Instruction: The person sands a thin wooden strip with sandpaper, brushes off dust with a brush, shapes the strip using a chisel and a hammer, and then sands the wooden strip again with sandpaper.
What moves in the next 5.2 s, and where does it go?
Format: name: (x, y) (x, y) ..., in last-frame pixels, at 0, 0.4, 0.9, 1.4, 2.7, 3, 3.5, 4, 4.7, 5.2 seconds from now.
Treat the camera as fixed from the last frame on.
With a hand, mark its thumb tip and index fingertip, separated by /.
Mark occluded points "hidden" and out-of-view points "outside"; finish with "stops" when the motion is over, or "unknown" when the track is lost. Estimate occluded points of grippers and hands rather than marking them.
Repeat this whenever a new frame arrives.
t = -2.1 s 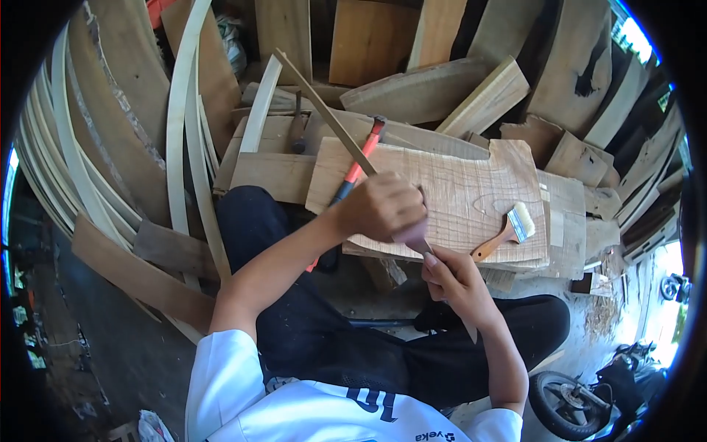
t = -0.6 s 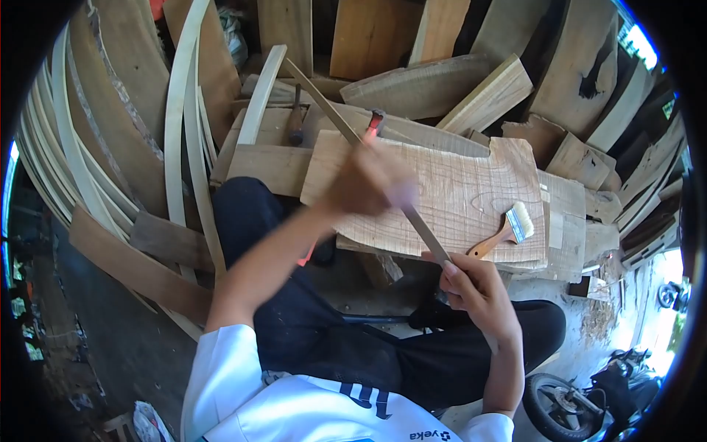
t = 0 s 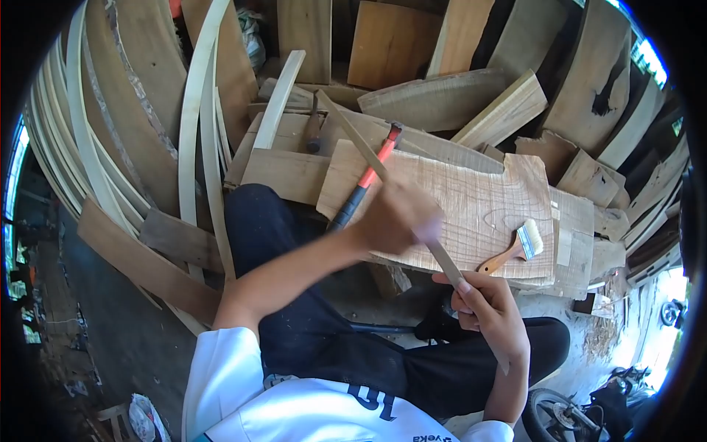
thin wooden strip: (411, 210) (409, 208) (415, 221) (415, 214) (411, 208) (379, 218) (412, 219) (420, 216) (424, 206) (429, 195)
folded maroon sandpaper: (428, 227) (448, 261) (447, 243) (403, 191) (435, 212) (460, 252) (433, 219) (427, 207) (416, 189) (454, 188)
left hand: (422, 210)/(413, 207) (448, 245)/(444, 237) (428, 253)/(435, 243) (397, 204)/(398, 196) (421, 220)/(423, 216) (446, 259)/(446, 262) (422, 222)/(424, 224) (420, 217)/(420, 214) (407, 199)/(407, 195) (439, 201)/(441, 203)
right hand: (458, 283)/(436, 279) (457, 280)/(437, 273) (460, 278)/(451, 266) (463, 280)/(455, 272) (502, 288)/(496, 260) (468, 276)/(456, 267) (486, 276)/(475, 267) (478, 270)/(468, 264) (503, 270)/(491, 262) (520, 237)/(515, 188)

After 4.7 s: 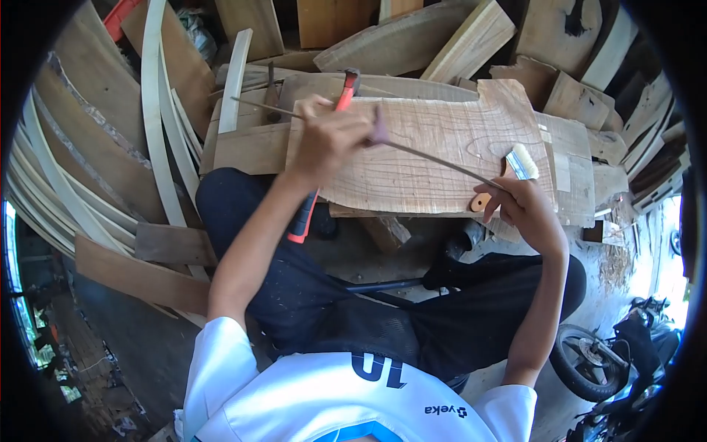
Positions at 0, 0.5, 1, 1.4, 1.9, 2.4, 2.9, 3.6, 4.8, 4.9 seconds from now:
thin wooden strip: (392, 145) (384, 127) (436, 60) hidden hidden (607, 28) (566, 29) (529, 53) (522, 46) (522, 45)
folded maroon sandpaper: (378, 128) (412, 114) (328, 65) hidden (506, 76) (477, 112) (485, 103) (458, 114) (539, 57) (477, 104)
left hand: (371, 141)/(369, 137) (399, 133)/(400, 133) (335, 89)/(321, 84) unknown
right hand: (496, 200)/(481, 194) (501, 154)/(485, 102) unknown

